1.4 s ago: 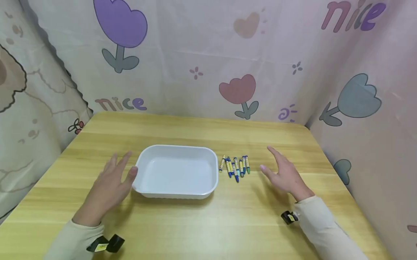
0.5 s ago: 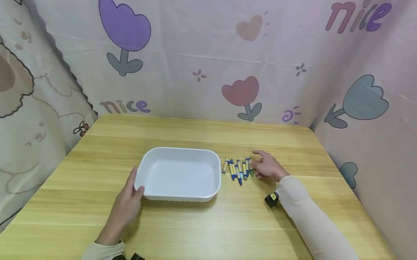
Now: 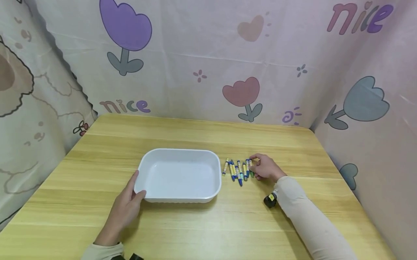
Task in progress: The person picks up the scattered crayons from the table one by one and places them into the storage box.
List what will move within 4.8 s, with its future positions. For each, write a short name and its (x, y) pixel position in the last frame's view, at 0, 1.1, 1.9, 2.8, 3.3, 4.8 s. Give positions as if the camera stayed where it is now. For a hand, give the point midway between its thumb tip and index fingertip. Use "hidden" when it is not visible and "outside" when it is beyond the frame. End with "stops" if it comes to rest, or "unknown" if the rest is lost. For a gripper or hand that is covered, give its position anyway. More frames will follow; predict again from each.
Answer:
green crayon with yellow wrapper: (251, 168) (250, 158) (237, 151) (220, 149) (213, 151) (192, 161)
right hand: (246, 164) (245, 155) (231, 148) (213, 144) (204, 145) (182, 159)

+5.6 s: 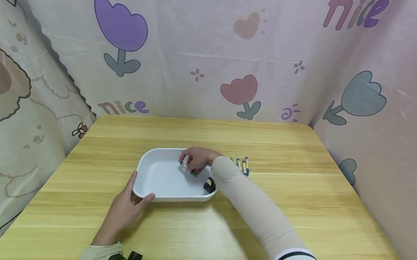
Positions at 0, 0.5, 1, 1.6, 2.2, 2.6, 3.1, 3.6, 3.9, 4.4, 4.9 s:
dark blue crayon with yellow wrapper: (247, 166) (247, 166) (247, 166) (247, 166) (247, 166) (247, 166) (247, 166) (247, 166) (247, 167) (250, 164) (244, 158)
right hand: (178, 169) (180, 171) (181, 172) (179, 159) (202, 147) (225, 148) (240, 155) (244, 161) (244, 163) (245, 159) (238, 152)

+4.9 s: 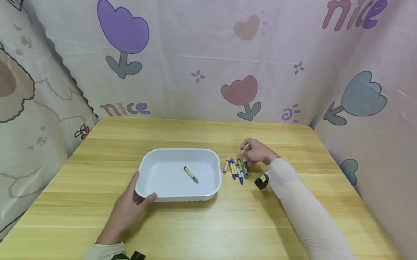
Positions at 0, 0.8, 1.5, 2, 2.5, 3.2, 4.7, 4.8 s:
dark blue crayon with yellow wrapper: (244, 158) (233, 155) (221, 155) (214, 155) (207, 157) (198, 161) (197, 174) (197, 175)
right hand: (238, 152) (226, 149) (213, 149) (205, 149) (197, 151) (187, 156) (187, 173) (187, 173)

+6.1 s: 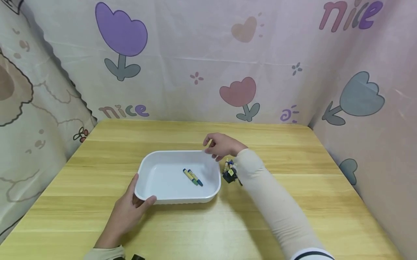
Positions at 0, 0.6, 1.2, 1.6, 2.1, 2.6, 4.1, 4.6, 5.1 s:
gray crayon with yellow wrapper: (245, 169) (245, 169) (245, 169) (245, 169) (245, 171) (245, 170) (230, 157) (217, 156) (208, 159)
right hand: (200, 150) (220, 150) (236, 157) (241, 166) (241, 168) (239, 163) (219, 150) (205, 150) (196, 155)

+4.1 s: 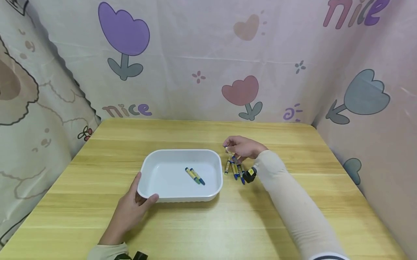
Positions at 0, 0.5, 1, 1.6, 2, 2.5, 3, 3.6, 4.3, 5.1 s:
gray crayon with yellow wrapper: (232, 156) (218, 155) (210, 158) (202, 161) (198, 165) (196, 169) (197, 170) (176, 189) stops
right hand: (221, 149) (207, 149) (198, 154) (188, 158) (186, 164) (184, 169) (187, 171) (186, 166) (194, 152) (218, 146)

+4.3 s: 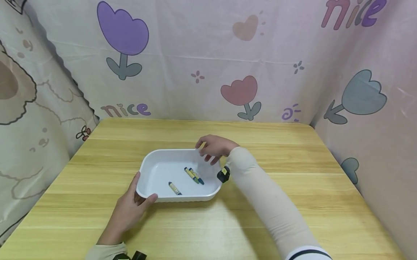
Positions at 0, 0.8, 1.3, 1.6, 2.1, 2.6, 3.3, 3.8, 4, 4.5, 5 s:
teal crayon with yellow wrapper: (241, 165) (241, 165) (241, 165) (241, 165) (242, 167) (243, 167) (238, 160) (229, 159) (226, 158) (216, 157) (207, 160)
right hand: (193, 152) (217, 146) (228, 153) (233, 158) (235, 163) (237, 162) (227, 153) (218, 153) (214, 152) (204, 153) (194, 156)

